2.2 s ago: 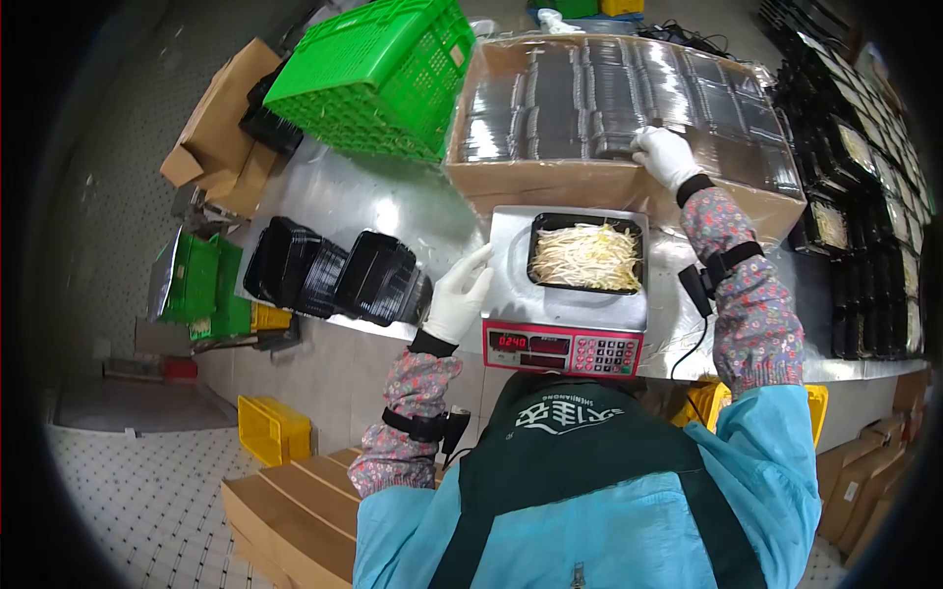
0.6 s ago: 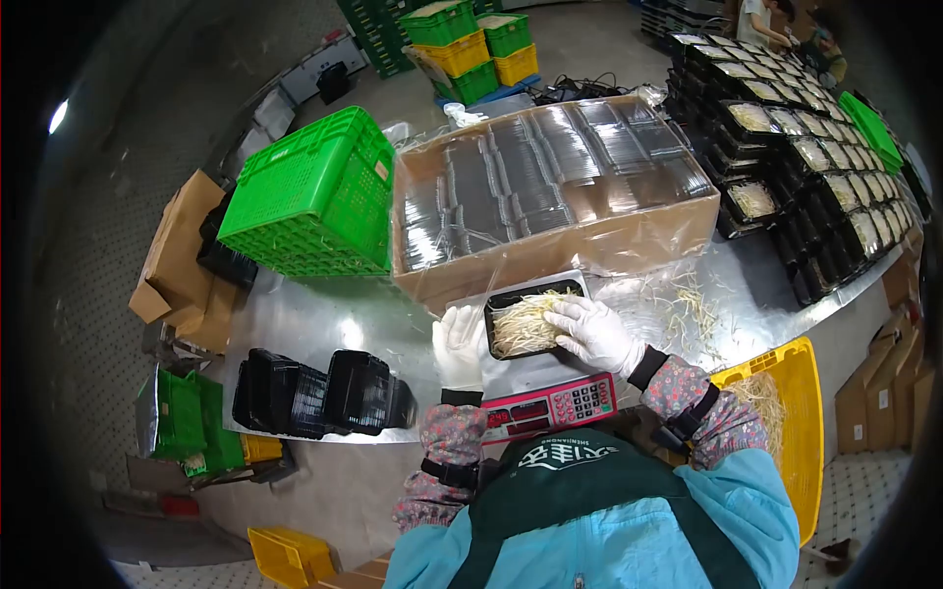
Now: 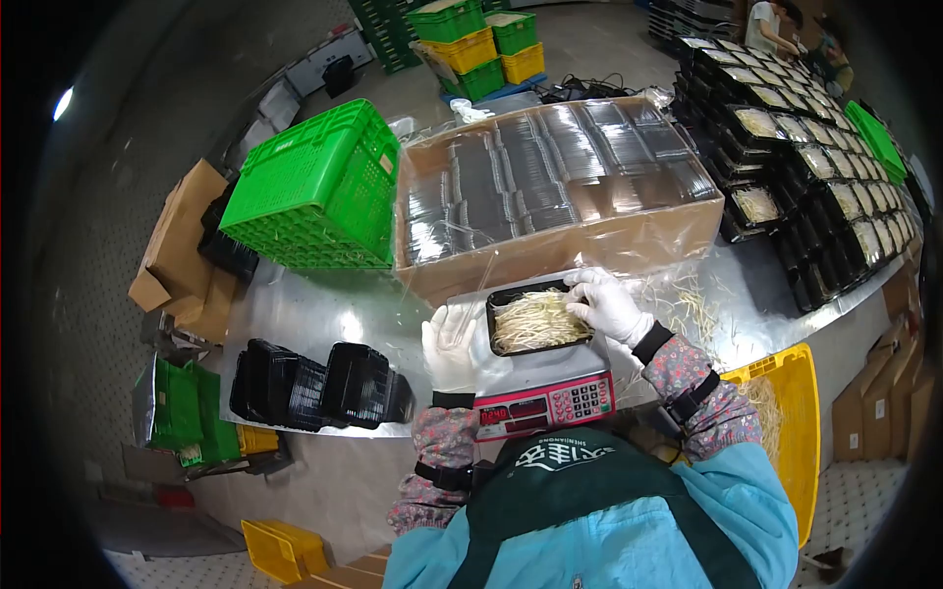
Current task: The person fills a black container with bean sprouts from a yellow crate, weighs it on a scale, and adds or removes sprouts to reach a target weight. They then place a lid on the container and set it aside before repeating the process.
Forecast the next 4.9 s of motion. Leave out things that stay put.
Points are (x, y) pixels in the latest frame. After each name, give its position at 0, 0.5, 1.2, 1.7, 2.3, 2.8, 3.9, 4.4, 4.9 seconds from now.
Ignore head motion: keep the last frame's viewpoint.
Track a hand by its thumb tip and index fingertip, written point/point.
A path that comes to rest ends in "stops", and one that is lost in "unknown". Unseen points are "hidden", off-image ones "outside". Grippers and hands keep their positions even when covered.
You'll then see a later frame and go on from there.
clear plastic lid: (449, 272) (457, 266) (469, 258) (496, 246) (424, 256) (492, 221) (308, 371) (337, 349) (506, 237)
pinch of bean sprouts: hidden hidden hidden hidden hidden (733, 452) (646, 286) (540, 302) hidden
left hand: (420, 324)/(443, 309) (427, 318)/(451, 303) (431, 313)/(454, 297) (464, 278)/(488, 266) (401, 304)/(416, 286) (481, 263)/(492, 246) (319, 423)/(323, 400) (338, 411)/(348, 387) (438, 292)/(466, 270)
right hand: (571, 308)/(572, 301) (548, 299)/(549, 295) (545, 322)/(543, 287) (573, 311)/(568, 279) (800, 367)/(794, 382) (708, 459)/(720, 462) (651, 289)/(651, 287) (547, 319)/(541, 293) (558, 327)/(553, 272)

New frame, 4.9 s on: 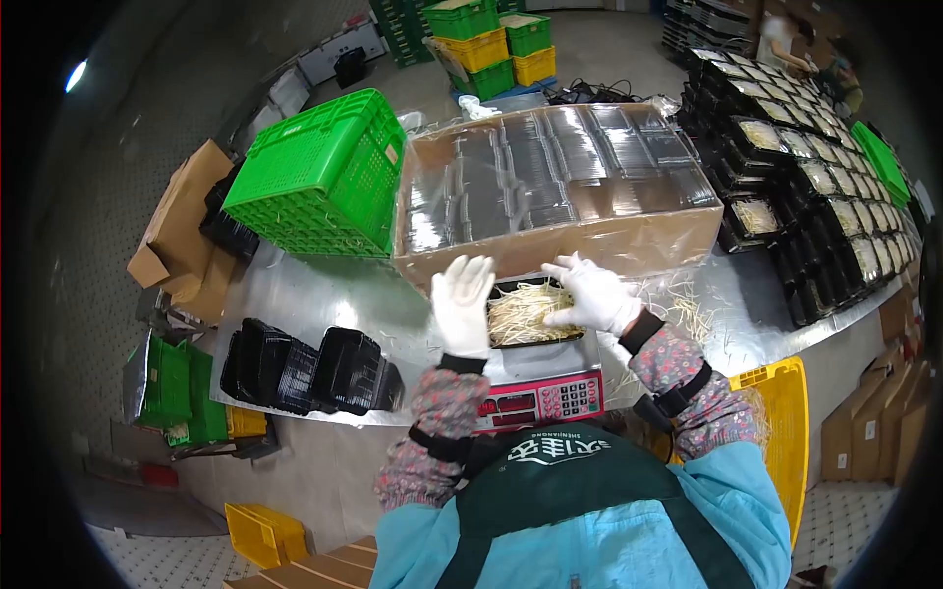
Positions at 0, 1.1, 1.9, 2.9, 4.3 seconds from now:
clear plastic lid: (504, 228) (469, 255) (448, 271) (405, 293) (532, 298)
left hand: (434, 278)/(463, 258) (451, 295)/(467, 273) (427, 299)/(449, 278) (392, 334)/(411, 311) (464, 332)/(467, 306)
right hand: (551, 321)/(549, 266) (545, 306)/(545, 272) (524, 316)/(514, 299) (560, 295)/(572, 291) (597, 271)/(604, 203)

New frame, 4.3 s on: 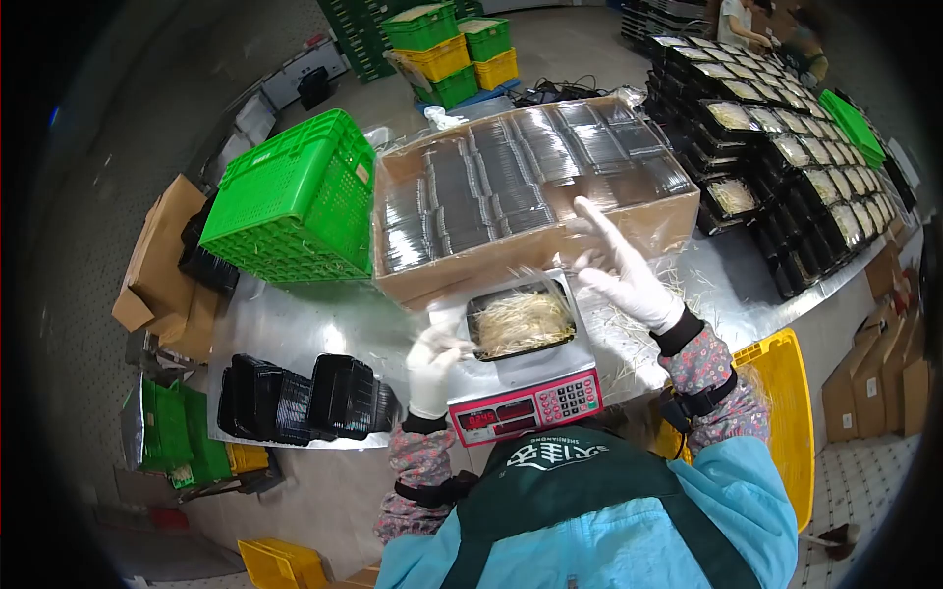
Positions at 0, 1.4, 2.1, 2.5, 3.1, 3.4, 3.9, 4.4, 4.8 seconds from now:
black tray filled with bean sprouts: (520, 321) (520, 321) (520, 324) (524, 329) (551, 317) (605, 306) (744, 191) (741, 183) (740, 184)
clear plastic lid: (519, 306) (523, 315) (519, 322) (521, 326) (547, 315) (600, 305) (742, 192) (741, 182) (740, 182)
left hand: (454, 347)/(454, 321) (502, 361)/(485, 327) (471, 311)/(471, 304) (472, 320)/(475, 317) (509, 347)/(505, 330) (563, 321)/(559, 312) (580, 287)/(581, 277) (421, 345)/(398, 328) (362, 398)/(354, 392)
right hand: (582, 274)/(583, 205) (590, 313)/(587, 279) (552, 289)/(555, 290) (556, 302)/(565, 306) (594, 340)/(609, 337) (655, 313)/(655, 293) (764, 207)/(766, 210) (749, 196)/(743, 204) (728, 221)/(722, 221)

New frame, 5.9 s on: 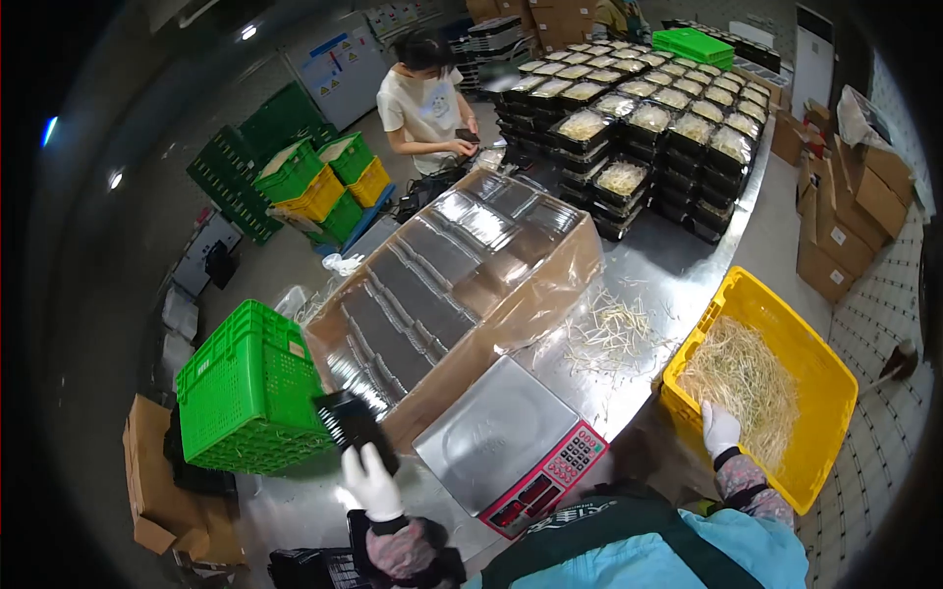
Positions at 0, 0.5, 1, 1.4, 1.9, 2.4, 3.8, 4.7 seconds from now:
empty black tray: (354, 428) (619, 325) (606, 331) stops
heap of bean sprouts: (741, 387) (741, 387) (732, 397) (725, 399) (717, 401) (715, 403) (725, 399) (749, 389)
left hand: (365, 447)/(361, 445) (627, 353)/(632, 345) (715, 377)/(717, 359) (720, 381)/(714, 374) stops
right hand: (705, 406)/(708, 415) (707, 408)/(707, 414) (788, 399)/(803, 386) (758, 438)/(762, 438) (778, 399)/(788, 398) (787, 391)/(788, 401) (766, 420)/(757, 421) (778, 369)/(782, 349)

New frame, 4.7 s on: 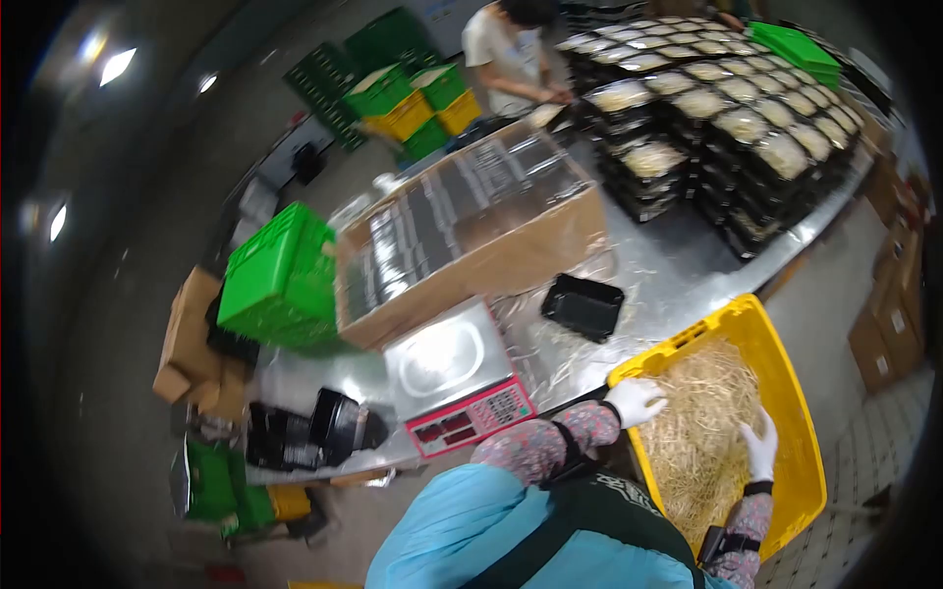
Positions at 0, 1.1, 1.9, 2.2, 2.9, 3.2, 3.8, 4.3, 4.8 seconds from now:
left hand: (663, 403)/(661, 397) (673, 411)/(665, 402) (306, 523)/(323, 501) (338, 544)/(347, 539) (379, 531)/(372, 531) (371, 469)/(367, 468) (380, 460)/(374, 461) (376, 495)/(380, 499) (262, 406)/(262, 405)
right hand: (743, 430)/(761, 411) (764, 473)/(777, 456) (428, 499)/(428, 496) (385, 524)/(393, 511) (389, 517)/(390, 506) (441, 502)/(451, 491) (468, 501)/(475, 490) (456, 508)/(464, 496) (469, 499)/(475, 479)

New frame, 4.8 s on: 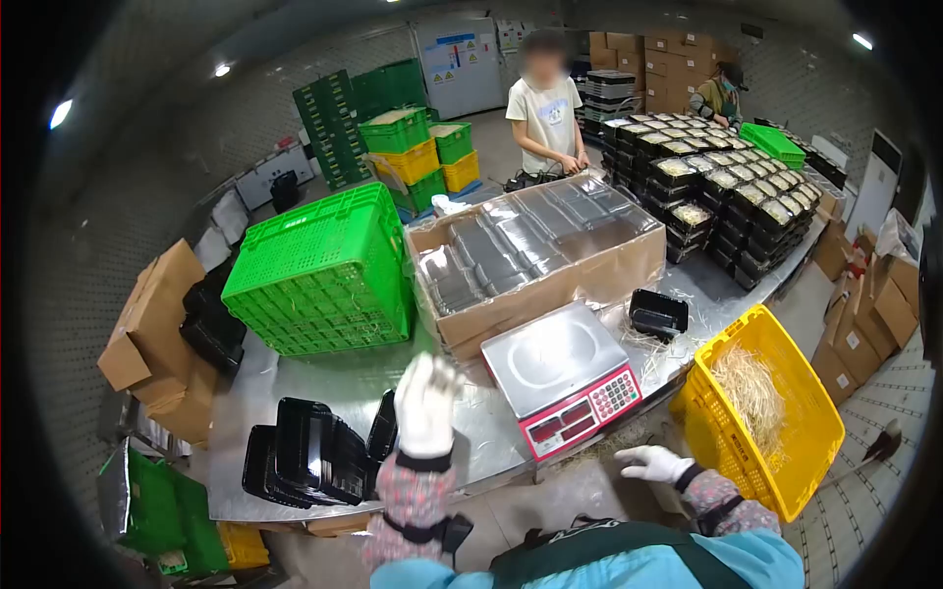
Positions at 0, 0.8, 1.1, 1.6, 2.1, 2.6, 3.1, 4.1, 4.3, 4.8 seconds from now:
heap of bean sprouts: (747, 398) (747, 398) (747, 398) (747, 398) (747, 398) (747, 398) (747, 398) (732, 419) (725, 419) (717, 420)
tiny dark item: hidden (577, 165) (563, 148) (559, 157) (555, 165) hidden hidden hidden hidden hidden
left hand: (421, 364)/(424, 362) (563, 170)/(565, 165) (557, 150)/(558, 154) (547, 169)/(547, 168) (540, 165)/(538, 161) (602, 209)/(603, 206) (663, 279)/(666, 277) (732, 377)/(732, 374) stops
right hand: (625, 474)/(619, 456) (757, 427)/(760, 416) (764, 424)/(763, 417) (755, 445)/(761, 437) (758, 434)/(764, 426) (757, 437)/(762, 432) (756, 436)/(755, 438) (762, 456)/(775, 452) (749, 459)/(767, 456) (732, 469)/(727, 480)

